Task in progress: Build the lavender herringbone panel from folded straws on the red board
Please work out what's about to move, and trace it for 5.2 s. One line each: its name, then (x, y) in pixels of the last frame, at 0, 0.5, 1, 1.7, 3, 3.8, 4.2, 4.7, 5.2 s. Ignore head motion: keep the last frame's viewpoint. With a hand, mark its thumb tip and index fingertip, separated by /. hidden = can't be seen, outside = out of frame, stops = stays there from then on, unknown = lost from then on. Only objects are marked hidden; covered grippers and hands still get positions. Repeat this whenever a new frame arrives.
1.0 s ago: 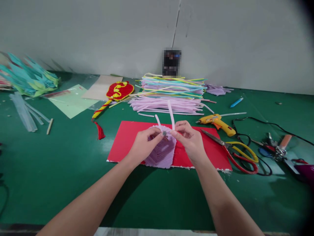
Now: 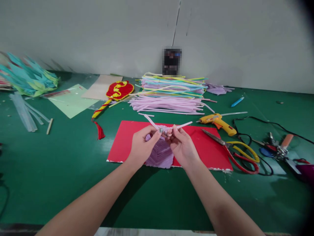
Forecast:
bent pale lavender straw: (176, 128) (178, 126) (178, 125) (180, 128) (180, 129) (186, 123) (187, 123) (180, 126) (176, 127)
left hand: (159, 132)/(160, 136) (161, 131)/(163, 136) (166, 137)/(166, 143) (166, 137)/(163, 143) (166, 139)/(164, 146) (154, 136)/(149, 130) (156, 136)/(151, 127) (157, 131)/(160, 127) (157, 134)/(160, 124)
right hand: (174, 126)/(173, 130) (171, 128)/(172, 129) (173, 129)/(174, 132) (175, 130)/(178, 130) (180, 127)/(183, 132) (188, 121)/(189, 123) (189, 121)/(191, 123) (180, 125)/(182, 127) (174, 127)/(176, 130)

